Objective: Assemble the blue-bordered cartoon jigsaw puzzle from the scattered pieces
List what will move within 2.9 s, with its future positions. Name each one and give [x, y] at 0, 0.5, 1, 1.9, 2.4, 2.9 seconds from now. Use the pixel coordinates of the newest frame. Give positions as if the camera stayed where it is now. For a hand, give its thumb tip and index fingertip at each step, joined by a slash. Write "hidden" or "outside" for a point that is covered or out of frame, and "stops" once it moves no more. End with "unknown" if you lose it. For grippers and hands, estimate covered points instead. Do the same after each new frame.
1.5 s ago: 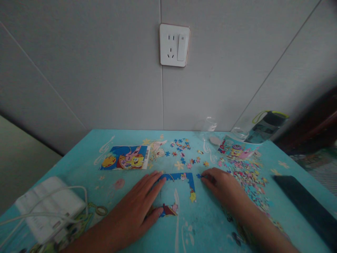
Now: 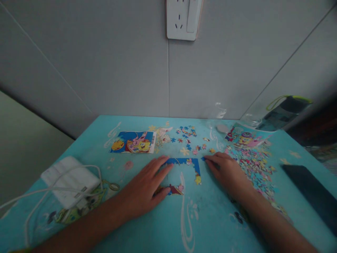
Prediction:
left hand: [167, 187]/[173, 166] [168, 188]/[176, 179] [169, 189]/[173, 188] [165, 181]/[168, 176] [169, 193]/[175, 188] [167, 191]/[177, 188]

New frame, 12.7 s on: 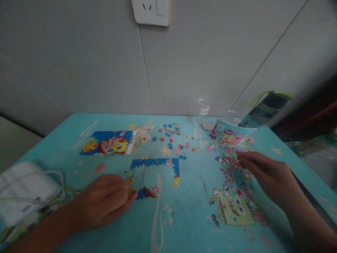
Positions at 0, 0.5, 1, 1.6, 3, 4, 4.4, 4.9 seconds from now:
yellow and dark puzzle piece: [239, 157] [177, 189] [177, 191] [177, 193] [159, 192] [171, 190] [169, 191] [166, 194]
left hand: [131, 191]/[117, 207] [136, 205]/[122, 218] [136, 206]/[121, 221] [136, 206]/[122, 221] [145, 207]/[155, 198] stops
right hand: [241, 162]/[236, 156] [180, 197]/[172, 185] [186, 193]/[179, 185] [183, 196]/[179, 193] [165, 198]/[163, 194] [175, 197]/[172, 190] [172, 198]/[168, 191] [169, 201]/[166, 193]

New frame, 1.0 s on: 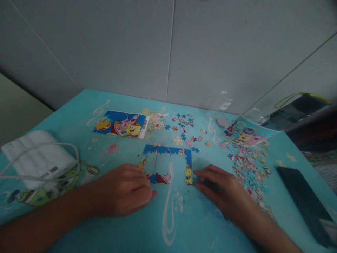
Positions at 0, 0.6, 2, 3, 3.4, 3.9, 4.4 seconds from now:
yellow and dark puzzle piece: [190, 181] [189, 183] [172, 180] [184, 180] [182, 181] [180, 183] [178, 183]
left hand: [150, 190]/[136, 202] [151, 190]/[137, 201] [159, 192]/[169, 185] stops
right hand: [199, 185]/[192, 176] [195, 187]/[191, 184] [178, 186]/[175, 182] [188, 187]/[185, 180] [185, 188]/[181, 181] [183, 190]/[179, 182] [186, 188]/[181, 180]

